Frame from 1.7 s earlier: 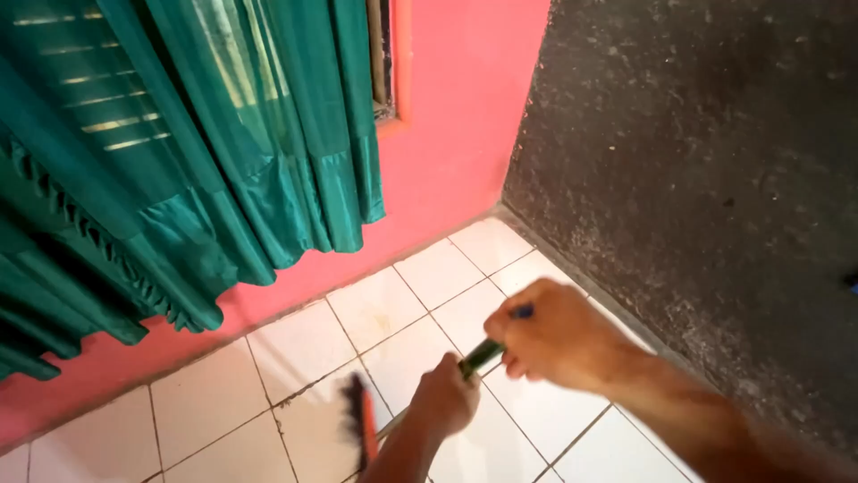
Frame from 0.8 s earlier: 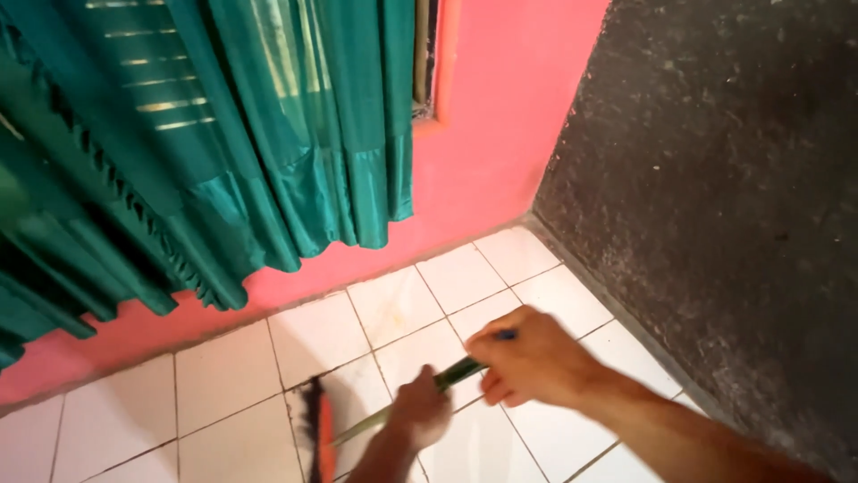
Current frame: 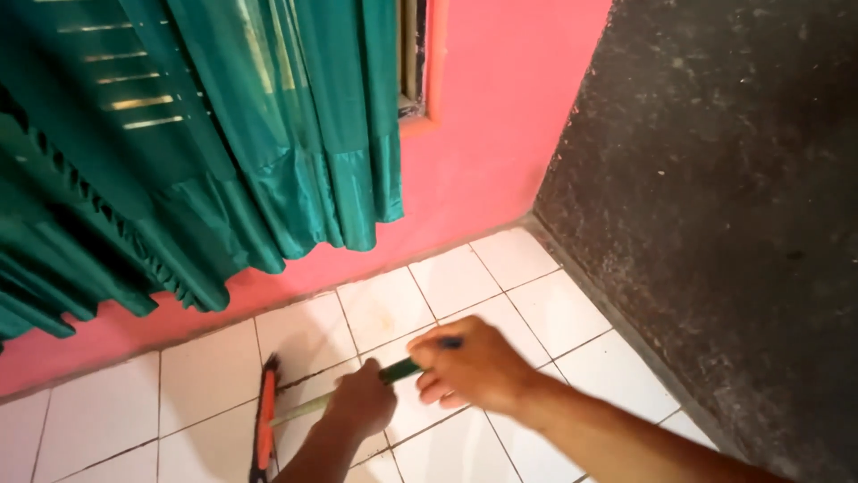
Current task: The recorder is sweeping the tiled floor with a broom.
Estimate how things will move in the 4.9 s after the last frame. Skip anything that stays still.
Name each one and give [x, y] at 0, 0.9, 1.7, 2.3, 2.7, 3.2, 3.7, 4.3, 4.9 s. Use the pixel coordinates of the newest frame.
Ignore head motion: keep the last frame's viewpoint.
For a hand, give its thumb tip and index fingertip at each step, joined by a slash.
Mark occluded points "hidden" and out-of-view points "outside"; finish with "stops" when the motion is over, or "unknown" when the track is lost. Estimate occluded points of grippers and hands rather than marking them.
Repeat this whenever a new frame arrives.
red broom with green handle: [390, 374] [480, 331] [535, 326] [376, 351] [447, 310] [360, 321] [374, 342] [351, 321] [428, 339]
left hand: [387, 386]/[375, 378] [466, 346]/[458, 343] [537, 346]/[522, 342] [378, 367]/[374, 362] [465, 329]/[458, 324] [367, 340]/[364, 336] [395, 366]/[388, 359] [358, 339]/[356, 334] [441, 359]/[436, 355]
right hand: [412, 347]/[411, 358] [519, 285]/[516, 303] [565, 269]/[566, 295] [382, 312]/[385, 330] [444, 256]/[454, 283] [364, 274]/[380, 294] [359, 295]/[373, 315] [349, 271]/[365, 294] [421, 286]/[430, 317]

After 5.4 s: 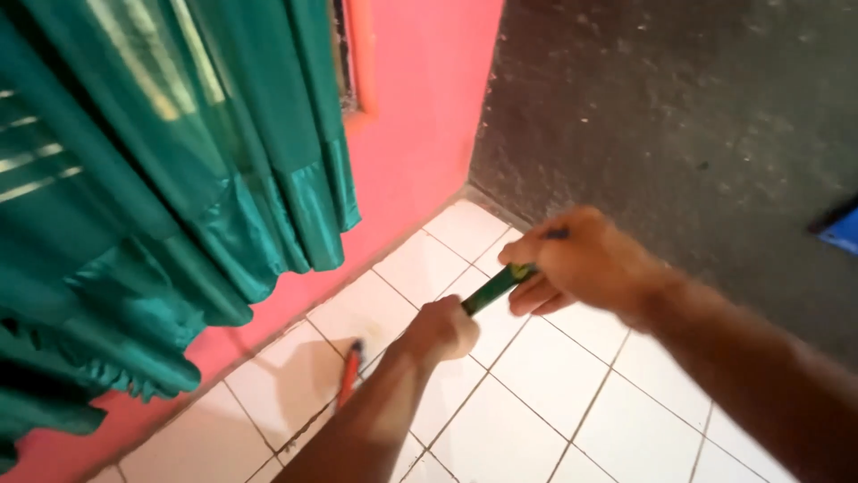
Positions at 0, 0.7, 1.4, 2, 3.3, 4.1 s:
red broom with green handle: [475, 303] [539, 293] [449, 337] [557, 268] [427, 252] [443, 215]
left hand: [461, 323]/[460, 319] [537, 308]/[524, 304] [432, 355]/[425, 348] [550, 285]/[538, 285] [427, 278]/[418, 275] [454, 235]/[447, 236]
right hand: [503, 246]/[508, 264] [573, 247]/[578, 276] [490, 298]/[482, 316] [590, 213]/[589, 234] [443, 197]/[444, 221] [441, 158]/[449, 177]

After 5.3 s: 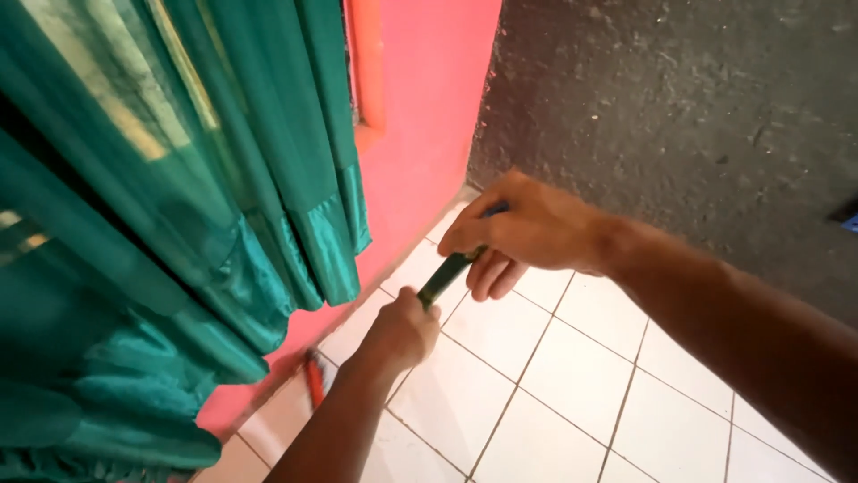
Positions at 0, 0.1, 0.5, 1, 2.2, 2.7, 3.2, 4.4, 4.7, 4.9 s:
red broom with green handle: [429, 294] [419, 314] [462, 300] [487, 296] [531, 313] [610, 269] [574, 298] [676, 302] [686, 283] [629, 249]
left hand: [436, 307]/[415, 306] [423, 329]/[402, 329] [462, 314]/[446, 311] [484, 311]/[469, 306] [517, 327]/[510, 322] [593, 284]/[583, 282] [554, 310]/[547, 309] [653, 317]/[643, 314] [662, 308]/[650, 299] [603, 272]/[599, 269]
right hand: [451, 235]/[448, 251] [439, 257]/[437, 272] [481, 251]/[485, 271] [523, 248]/[520, 265] [576, 279]/[568, 294] [675, 220]/[659, 235] [629, 266]/[616, 277] [735, 256]/[722, 280] [760, 233]/[741, 253] [695, 202]/[675, 217]

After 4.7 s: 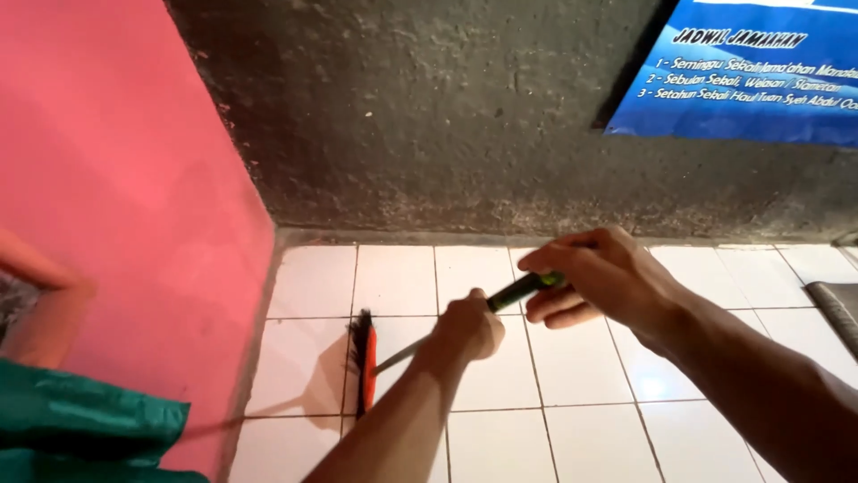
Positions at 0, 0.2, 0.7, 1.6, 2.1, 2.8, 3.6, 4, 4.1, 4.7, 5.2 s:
red broom with green handle: [499, 302] [433, 298] [417, 343] [358, 362] [444, 303] [407, 325] [412, 333] [531, 296] [535, 289] [447, 350] [498, 290]
left hand: [492, 321]/[478, 311] [423, 317]/[420, 309] [420, 349]/[411, 346] [367, 369]/[352, 368] [450, 315]/[442, 317] [417, 332]/[405, 330] [415, 345]/[401, 340] [529, 309]/[514, 303] [529, 304]/[515, 296] [444, 360]/[436, 357] [488, 304]/[483, 298]
right hand: [536, 251]/[529, 268] [464, 249]/[455, 261] [431, 306]/[435, 325] [364, 327]/[361, 345] [448, 245]/[453, 274] [421, 282]/[422, 298] [436, 292]/[430, 310] [561, 239]/[555, 258] [575, 226]/[568, 249] [479, 322]/[473, 336] [539, 236]/[528, 256]

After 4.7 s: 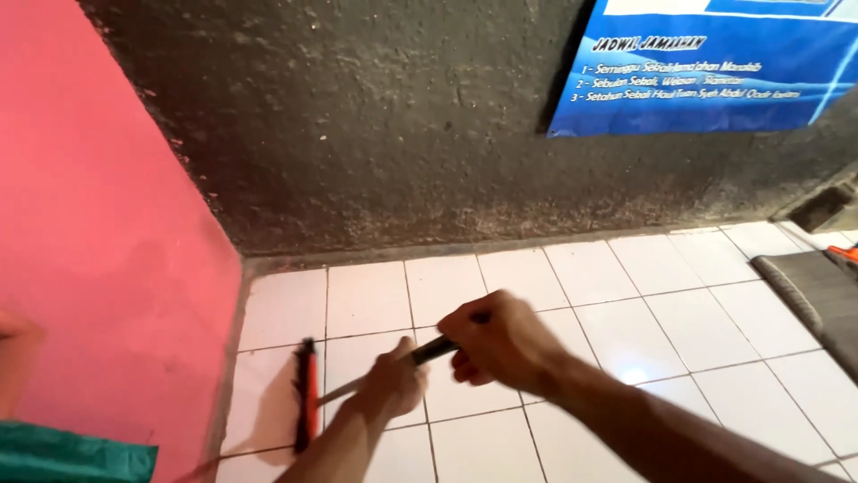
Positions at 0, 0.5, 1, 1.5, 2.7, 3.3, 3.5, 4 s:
red broom with green handle: [422, 354] [463, 289] [346, 356] [425, 293] [437, 259] [430, 289] [483, 265] [404, 277]
left hand: [424, 365]/[415, 362] [458, 303]/[453, 298] [347, 368]/[347, 362] [443, 304]/[435, 301] [435, 276]/[432, 278] [426, 309]/[422, 304] [483, 281]/[479, 282] [399, 297]/[393, 292]
right hand: [445, 322]/[443, 337] [489, 232]/[483, 253] [349, 322]/[352, 333] [404, 242]/[416, 260] [448, 201]/[448, 226] [446, 244]/[446, 258] [480, 210]/[489, 231] [419, 227]/[419, 247]

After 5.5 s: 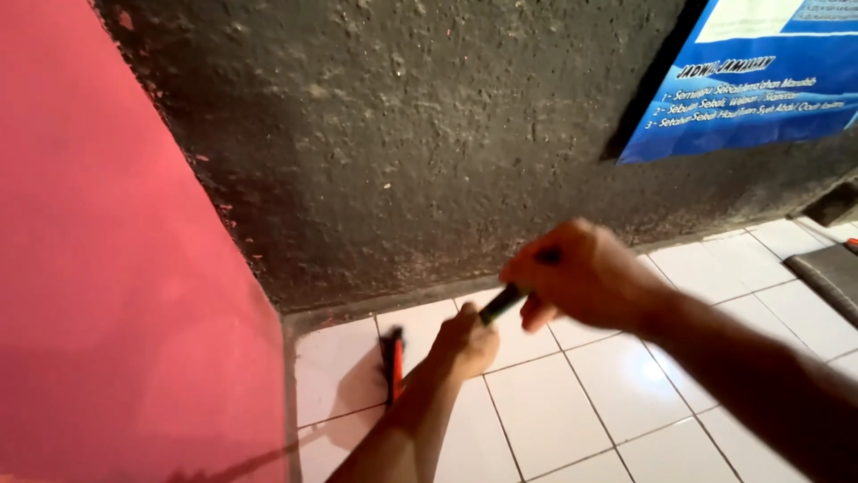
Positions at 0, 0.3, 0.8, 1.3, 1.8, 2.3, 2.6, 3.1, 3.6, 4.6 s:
red broom with green handle: [489, 313] [457, 296] [468, 328] [478, 282] [464, 321] [506, 271] [453, 316] [537, 297] [499, 302] [470, 282]
left hand: [491, 323]/[474, 320] [452, 311]/[444, 297] [460, 341]/[451, 339] [466, 302]/[461, 294] [452, 350]/[448, 348] [501, 287]/[487, 276] [438, 332]/[428, 321] [532, 311]/[518, 310] [482, 320]/[472, 310] [450, 305]/[449, 291]
right hand: [505, 266]/[513, 286] [486, 241]/[489, 257] [482, 286]/[494, 313] [500, 221]/[503, 243] [487, 281]/[491, 299] [528, 217]/[536, 246] [495, 273]/[486, 293] [564, 248]/[577, 280] [532, 254]/[527, 274] [506, 237]/[498, 255]

